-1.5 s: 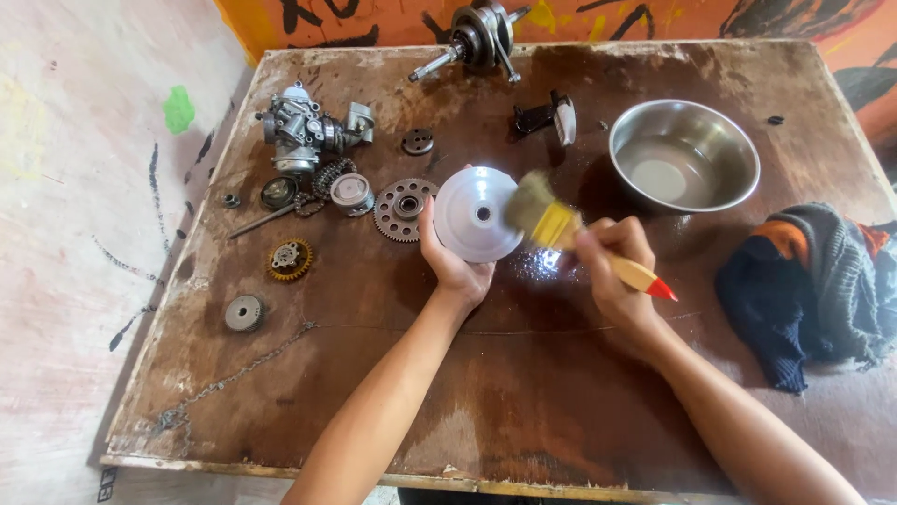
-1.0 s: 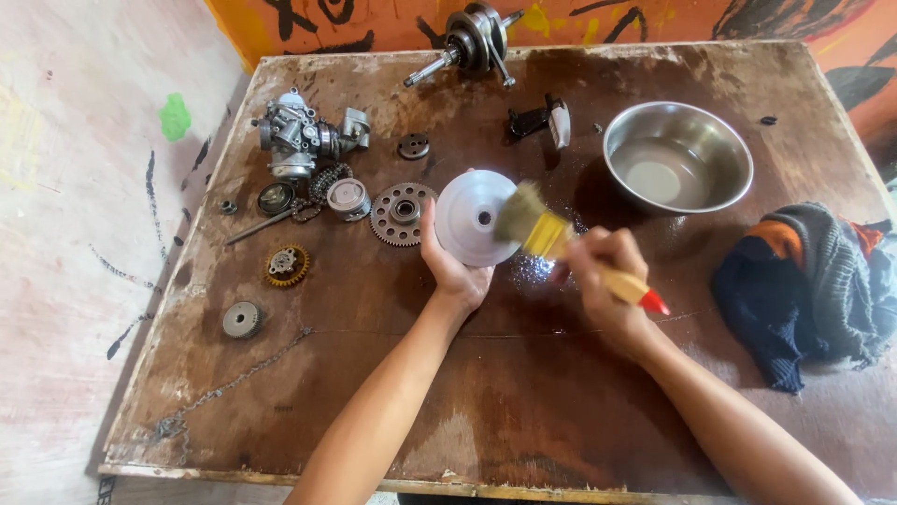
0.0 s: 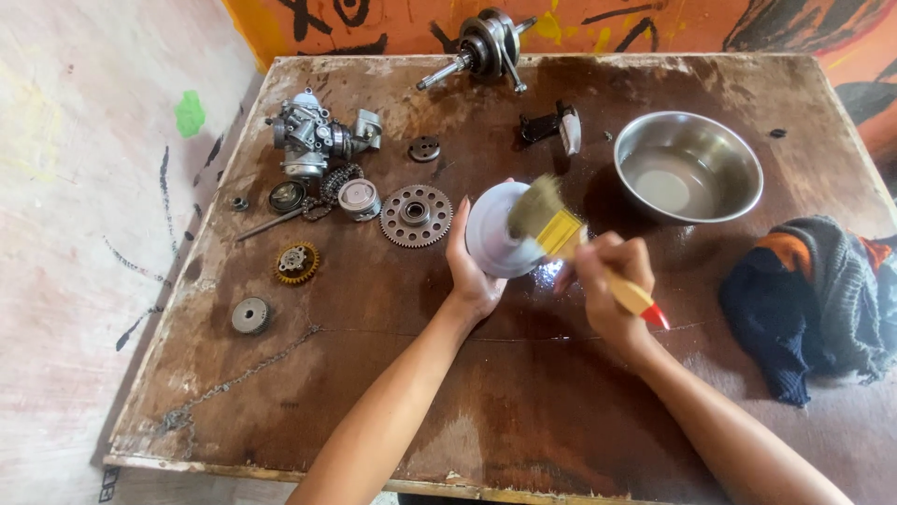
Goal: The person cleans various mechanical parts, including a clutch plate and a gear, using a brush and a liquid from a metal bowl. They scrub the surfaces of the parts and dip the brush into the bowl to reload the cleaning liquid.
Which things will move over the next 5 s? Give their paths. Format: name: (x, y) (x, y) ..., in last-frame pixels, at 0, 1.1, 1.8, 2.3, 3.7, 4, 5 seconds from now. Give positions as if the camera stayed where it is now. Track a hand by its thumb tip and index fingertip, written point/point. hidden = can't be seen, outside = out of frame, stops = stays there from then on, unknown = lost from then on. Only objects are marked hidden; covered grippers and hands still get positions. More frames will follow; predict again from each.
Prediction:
round silver finned clutch plate: (507, 229) (512, 232) (494, 222) (487, 224) (508, 224) stops
yellow paintbrush with red tip: (584, 257) (569, 269) (591, 246) (585, 255) (593, 254) (572, 273) (591, 229)
left hand: (458, 205)/(505, 188) (469, 205)/(512, 190) (445, 204)/(488, 171) (454, 202)/(472, 175) (470, 202)/(506, 170) (471, 210)/(503, 175) (468, 202)/(504, 180)
right hand: (586, 252)/(600, 257) (561, 260)/(578, 256) (589, 237)/(601, 243) (582, 246)/(594, 255) (592, 241)/(601, 249) (570, 258)/(579, 264) (582, 214)/(589, 227)

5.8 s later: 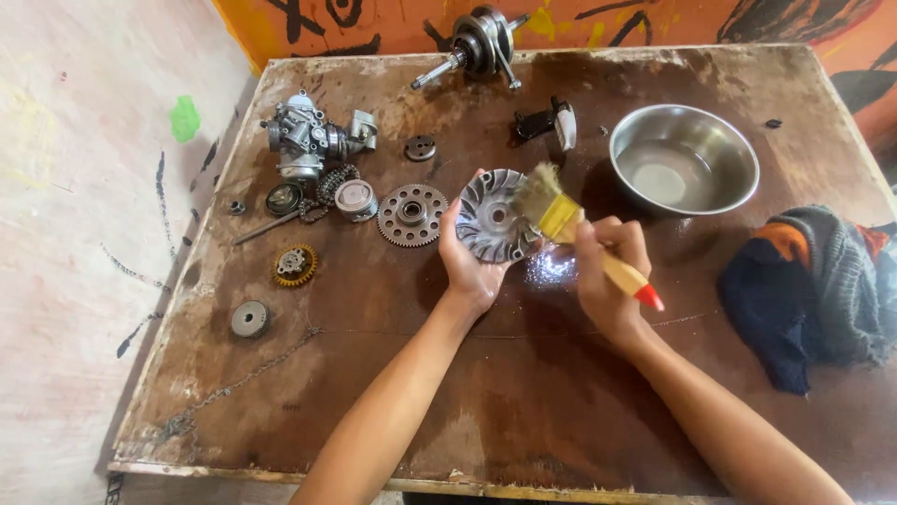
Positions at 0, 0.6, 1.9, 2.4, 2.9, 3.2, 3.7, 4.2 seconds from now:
yellow paintbrush with red tip: (586, 241) (567, 252) (567, 264) (562, 266) (557, 271) (568, 260) (574, 257) (557, 263)
left hand: (454, 201)/(486, 172) (456, 201)/(489, 174) (466, 203)/(500, 180) (465, 201)/(501, 176) (464, 205)/(496, 178) (460, 208)/(491, 177) (461, 206)/(494, 175) (458, 206)/(497, 188)
right hand: (583, 229)/(592, 240) (559, 240)/(566, 249) (558, 253)/(565, 261) (553, 256)/(561, 260) (545, 260)/(557, 267) (564, 252)/(573, 258) (572, 249)/(579, 252) (551, 255)/(562, 262)

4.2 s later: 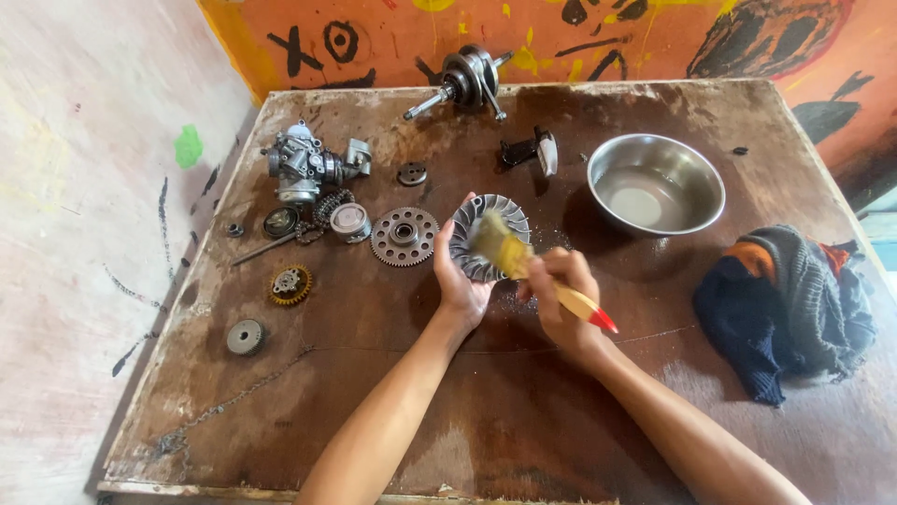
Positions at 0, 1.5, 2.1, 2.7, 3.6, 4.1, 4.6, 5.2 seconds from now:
yellow paintbrush with red tip: (541, 275) (558, 264) (551, 265) (545, 278) (610, 252) (710, 176) (561, 264) (556, 268)
left hand: (448, 224)/(485, 208) (450, 225)/(478, 196) (452, 225)/(481, 195) (445, 224)/(473, 191) (449, 221)/(482, 196) (458, 220)/(495, 200) (455, 214)/(479, 187) (454, 219)/(485, 193)
right hand: (535, 268)/(545, 274) (552, 257)/(566, 259) (544, 260)/(557, 261) (532, 269)/(546, 275) (603, 234)/(609, 248) (701, 157)/(706, 176) (542, 254)/(558, 261) (550, 258)/(564, 264)

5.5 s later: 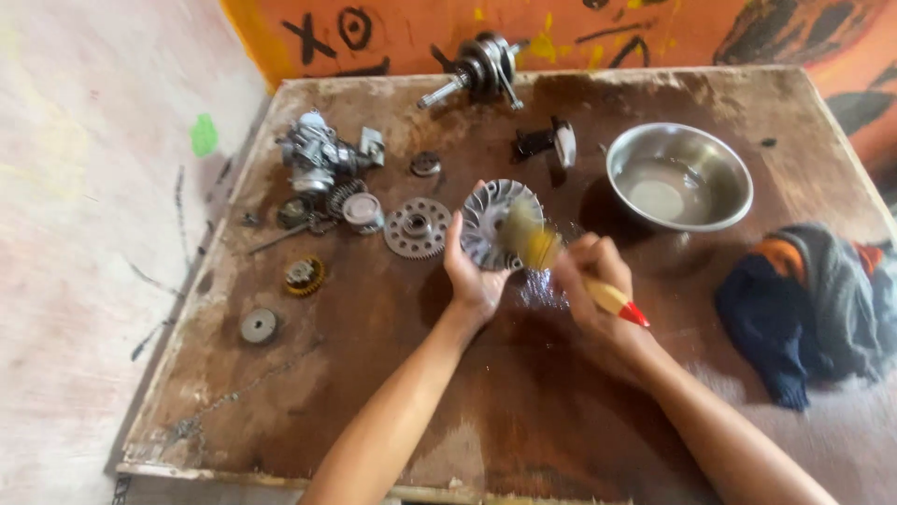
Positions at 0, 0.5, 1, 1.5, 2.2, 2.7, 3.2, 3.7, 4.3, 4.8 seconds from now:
round silver finned clutch plate: (502, 224) (498, 229) (494, 229) (504, 231) (506, 234) (513, 238) stops
yellow paintbrush with red tip: (570, 268) (566, 280) (570, 274) (574, 273) (585, 263) (581, 273) (573, 280) (585, 275) (602, 264) (588, 269)
left hand: (455, 221)/(484, 191) (449, 223)/(483, 203) (446, 223)/(480, 199) (451, 224)/(491, 209) (457, 221)/(497, 207) (467, 221)/(504, 196) (469, 222)/(502, 193) (464, 219)/(512, 187) (469, 215)/(520, 211) (470, 221)/(513, 216)
right hand: (564, 264)/(579, 270) (560, 266)/(571, 274) (565, 261)/(574, 269) (570, 262)/(582, 269) (571, 256)/(581, 260) (567, 264)/(581, 267) (563, 271)/(577, 273) (578, 263)/(591, 266) (590, 260)/(604, 262) (575, 268)/(585, 268)

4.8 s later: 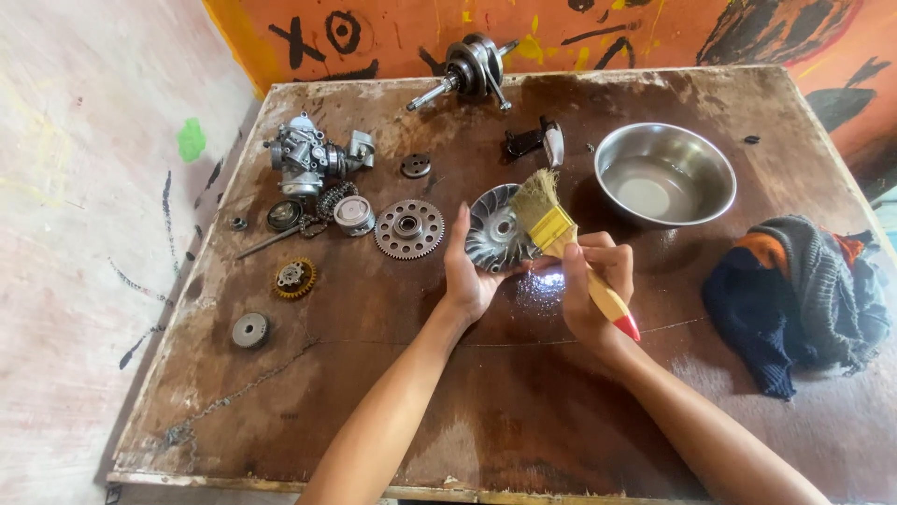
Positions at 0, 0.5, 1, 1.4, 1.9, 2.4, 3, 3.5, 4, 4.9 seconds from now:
yellow paintbrush with red tip: (575, 254) (576, 258) (572, 258) (556, 276) (569, 272) (571, 261) (598, 240) (586, 250) (592, 245) (589, 242)
left hand: (457, 208)/(499, 202) (464, 206)/(503, 210) (469, 208)/(501, 202) (473, 204)/(494, 207) (487, 211)/(497, 218) (483, 209)/(490, 205) (459, 202)/(503, 188) (491, 215)/(502, 203) (509, 220)/(495, 200) (460, 202)/(511, 198)
right hand: (562, 253)/(572, 253) (563, 256)/(572, 255) (557, 255)/(568, 256) (552, 263)/(561, 263) (558, 256)/(571, 261) (564, 245)/(575, 251) (593, 233)/(601, 237) (580, 240)/(590, 245) (591, 234)/(603, 239) (580, 237)/(590, 242)

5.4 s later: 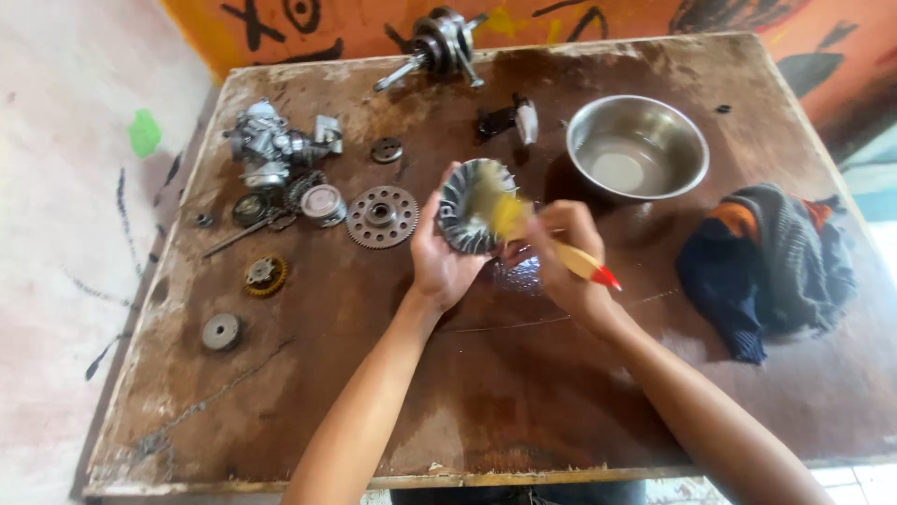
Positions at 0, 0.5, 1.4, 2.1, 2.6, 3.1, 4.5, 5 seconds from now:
round silver finned clutch plate: (476, 208) (481, 205) (477, 226) (477, 230) (478, 227) (465, 220) (467, 201) (458, 192)
yellow paintbrush with red tip: (542, 238) (693, 151) (555, 231) (551, 236) (554, 229) (549, 234) (552, 244) (550, 235)
left hand: (431, 189)/(458, 159) (425, 181)/(467, 150) (432, 188)/(489, 176) (445, 194)/(498, 198) (445, 195)/(491, 190) (423, 198)/(463, 162) (407, 194)/(460, 186) (410, 198)/(455, 186)
right hand: (533, 224)/(542, 228) (675, 135)/(692, 147) (540, 227)/(549, 233) (536, 232)/(545, 241) (540, 228)/(548, 235) (532, 230)/(543, 239) (534, 235)/(547, 241) (539, 229)/(550, 235)

